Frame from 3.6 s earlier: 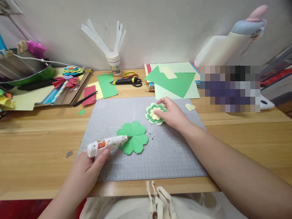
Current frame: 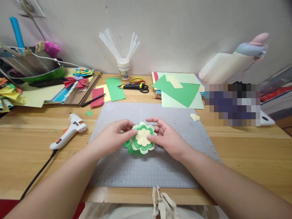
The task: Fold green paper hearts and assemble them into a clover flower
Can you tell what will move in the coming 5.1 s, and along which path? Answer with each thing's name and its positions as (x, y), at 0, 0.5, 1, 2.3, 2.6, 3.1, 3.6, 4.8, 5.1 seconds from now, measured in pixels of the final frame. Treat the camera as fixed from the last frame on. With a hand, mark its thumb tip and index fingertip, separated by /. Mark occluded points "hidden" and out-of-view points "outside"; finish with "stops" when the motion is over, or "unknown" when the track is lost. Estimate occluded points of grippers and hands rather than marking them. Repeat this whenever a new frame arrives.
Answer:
left hand: (149, 128)/(147, 131) (147, 128)/(143, 124) (138, 120)/(136, 117) (142, 130)/(140, 123) (141, 129)/(143, 128) (143, 129)/(141, 132) (145, 128)/(143, 133) (144, 137)/(147, 140) (144, 139)/(148, 141)
right hand: (156, 136)/(156, 120) (149, 153)/(151, 119) (155, 145)/(151, 116) (153, 136)/(153, 133) (155, 136)/(154, 137) (154, 139)/(154, 139) (154, 138)/(158, 141) (162, 134)/(163, 130) (162, 133)/(161, 136)

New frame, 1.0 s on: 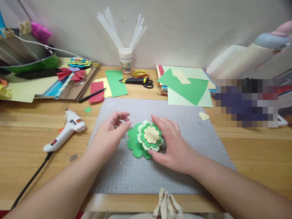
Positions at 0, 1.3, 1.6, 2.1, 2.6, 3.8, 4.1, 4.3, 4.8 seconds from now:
layered paper flower with cream center: (151, 135) (150, 136) (152, 137) (152, 141) (153, 145) (155, 140) (154, 141) (153, 142) (155, 150)
left hand: (144, 120)/(140, 116) (149, 132)/(147, 124) (149, 131)/(151, 130) (152, 131)/(149, 135) (153, 130)/(151, 135) (152, 140)/(157, 145) (152, 142)/(157, 145) (153, 142)/(158, 146) (157, 145)/(158, 152)
right hand: (162, 147)/(159, 116) (162, 139)/(162, 135) (164, 138)/(164, 140) (164, 142)/(163, 142) (164, 141)/(167, 145) (174, 137)/(176, 133) (173, 136)/(173, 139) (172, 137)/(172, 143) (171, 141)/(172, 145)

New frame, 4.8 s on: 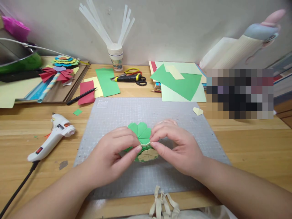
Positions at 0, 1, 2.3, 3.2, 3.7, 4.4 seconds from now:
layered paper flower with cream center: (147, 152) (146, 150) (150, 148) (139, 135) (143, 133) (138, 138)
left hand: (149, 147)/(151, 155) (147, 136)/(141, 148) (138, 152)/(146, 153) (146, 129)/(141, 121) (130, 116)/(127, 112) (129, 120)/(127, 116)
right hand: (164, 142)/(165, 146) (165, 132)/(169, 139) (171, 147)/(165, 148) (149, 152)/(153, 113) (152, 146)/(154, 108) (146, 150)/(146, 118)

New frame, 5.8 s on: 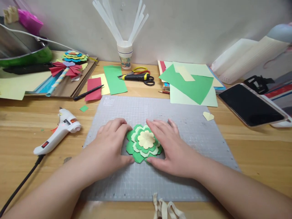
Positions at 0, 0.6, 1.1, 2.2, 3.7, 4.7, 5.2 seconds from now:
layered paper flower with cream center: (146, 140) (148, 143) (147, 143) (146, 143) (145, 144) (146, 151) (147, 156)
large green paper clover: (137, 148) (138, 151) (138, 152) (140, 154) (145, 158) (146, 164) (146, 169)
left hand: (141, 157)/(142, 131) (142, 158)/(144, 134) (142, 159)/(144, 134) (142, 157)/(144, 133) (150, 135)/(141, 126) (159, 148)/(149, 130) (154, 146)/(144, 130)
right hand: (159, 156)/(155, 121) (159, 157)/(153, 124) (156, 157)/(153, 125) (165, 149)/(156, 145) (165, 141)/(159, 137) (163, 135)/(163, 134) (168, 140)/(165, 129)

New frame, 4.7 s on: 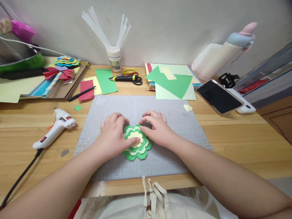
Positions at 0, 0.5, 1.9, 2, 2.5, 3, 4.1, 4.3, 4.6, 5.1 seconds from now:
layered paper flower with cream center: (136, 140) (136, 143) (132, 127) (134, 126) hidden hidden (133, 128) (134, 126) (134, 126) (131, 130)
large green paper clover: (136, 150) (136, 153) (131, 121) (132, 119) (136, 142) (134, 142) (133, 124) (133, 124) (133, 123) (131, 125)
left hand: (148, 137)/(139, 124) (141, 134)/(134, 123) (141, 129)/(138, 124) (139, 128)/(136, 124) (140, 136)/(142, 133) (141, 139)/(144, 136) (144, 129)/(136, 113) (139, 118)/(135, 108) (145, 130)/(147, 125) (144, 133)/(144, 128)
right hand: (151, 127)/(151, 126) (154, 129)/(152, 121) (150, 130)/(156, 116) (150, 128)/(151, 118) (160, 135)/(153, 134) (154, 142)/(150, 135) (146, 133)/(145, 129) (145, 135)/(145, 130) (144, 138)/(145, 130) (146, 139)/(143, 128)

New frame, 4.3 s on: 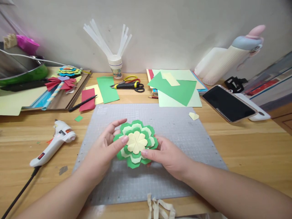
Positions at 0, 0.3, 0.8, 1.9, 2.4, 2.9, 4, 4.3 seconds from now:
layered paper flower with cream center: (136, 142) (137, 142) (134, 148) (137, 147) (138, 146) (137, 153) (123, 134) (125, 137)
large green paper clover: (136, 140) (136, 139) (133, 141) (136, 141) (137, 140) (137, 145) (122, 130) (125, 132)
left hand: (142, 134)/(138, 121) (148, 148)/(150, 140) (148, 150)/(147, 143) (151, 148)/(152, 143) (153, 150)/(149, 140) (154, 154)/(151, 149) (139, 129)/(138, 130) (142, 134)/(140, 133)
right hand: (149, 154)/(149, 146) (148, 158)/(148, 146) (150, 160)/(146, 144) (151, 151)/(150, 145) (153, 146)/(152, 139) (149, 153)/(150, 148) unknown

